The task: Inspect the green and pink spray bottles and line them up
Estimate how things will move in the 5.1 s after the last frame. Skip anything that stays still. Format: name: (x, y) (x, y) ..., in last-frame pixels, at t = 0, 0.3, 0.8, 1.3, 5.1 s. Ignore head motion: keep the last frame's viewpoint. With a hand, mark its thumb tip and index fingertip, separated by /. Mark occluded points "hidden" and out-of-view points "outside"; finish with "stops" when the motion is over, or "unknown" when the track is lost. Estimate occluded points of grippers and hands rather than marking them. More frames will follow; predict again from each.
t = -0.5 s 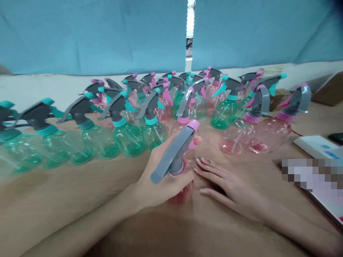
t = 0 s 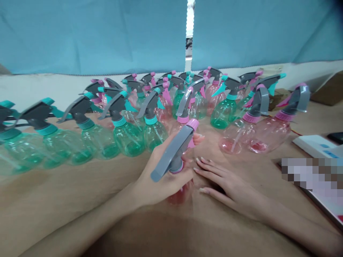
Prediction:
pink spray bottle with grey trigger: (178, 173) (178, 172) hidden hidden (202, 186)

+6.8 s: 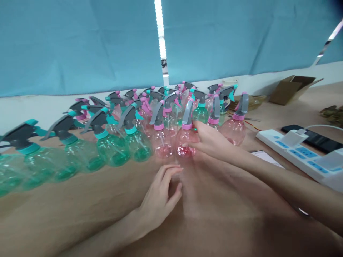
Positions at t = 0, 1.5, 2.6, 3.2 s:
pink spray bottle with grey trigger: (212, 123) (212, 123) (220, 135) (193, 179)
left hand: (176, 185)/(184, 173) (175, 184)/(183, 175) (191, 172)/(197, 166) (208, 170)/(197, 139)
right hand: (186, 143)/(189, 132) (219, 133)/(224, 124) (207, 134)/(216, 128) (181, 194)/(183, 168)

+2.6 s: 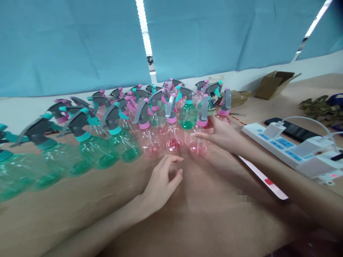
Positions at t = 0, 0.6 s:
pink spray bottle with grey trigger: (200, 133) (172, 175)
left hand: (178, 170)/(183, 164) (188, 167)/(179, 138)
right hand: (193, 132)/(202, 126) (163, 194)/(166, 167)

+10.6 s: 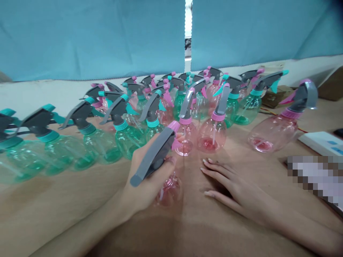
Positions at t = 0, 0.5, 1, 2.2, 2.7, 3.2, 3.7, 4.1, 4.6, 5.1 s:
pink spray bottle with grey trigger: (166, 176) (167, 183) (168, 190) (288, 191) (261, 139) (247, 126) (245, 125) stops
pink spray bottle with grey trigger: (278, 126) (278, 126) (278, 126) (278, 126) (278, 126) (278, 126) (278, 126) (278, 126) (278, 122) (319, 118)

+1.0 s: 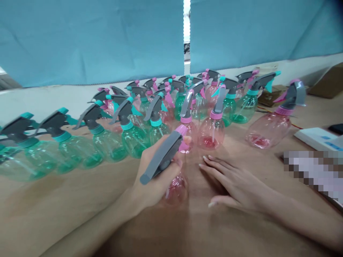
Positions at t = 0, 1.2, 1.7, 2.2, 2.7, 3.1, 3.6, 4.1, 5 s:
pink spray bottle with grey trigger: (171, 178) (276, 176) (256, 135) (243, 123) stops
pink spray bottle with grey trigger: (273, 123) (273, 123) (273, 123) (273, 123) (273, 123) (273, 123) (273, 119) (308, 114) (188, 183)
left hand: (178, 160)/(177, 162) (302, 159)/(291, 130) (233, 178)/(235, 158) (227, 172)/(232, 163) (230, 165)/(234, 158) (243, 161)/(245, 154) (249, 158)/(251, 153) (247, 166)/(250, 168) (197, 166)/(206, 148)
right hand: (208, 204)/(201, 166) (256, 200)/(252, 162) (249, 147)/(258, 132) (238, 133)/(245, 120) (250, 130)/(251, 113) (312, 122)/(303, 127) (268, 128)/(270, 110) (300, 126)/(306, 110) (187, 223)/(190, 173)

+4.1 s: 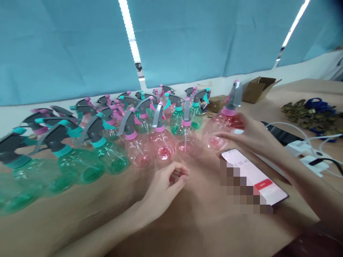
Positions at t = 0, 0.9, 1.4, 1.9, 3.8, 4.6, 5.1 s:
pink spray bottle with grey trigger: (223, 125) (108, 217) (82, 223) hidden (97, 211) stops
left hand: (185, 177)/(188, 177) (120, 193)/(125, 174) (106, 199)/(102, 196) unknown
right hand: (217, 136)/(222, 122) outside/(129, 197) (159, 211)/(152, 187) (161, 206)/(152, 185) stops

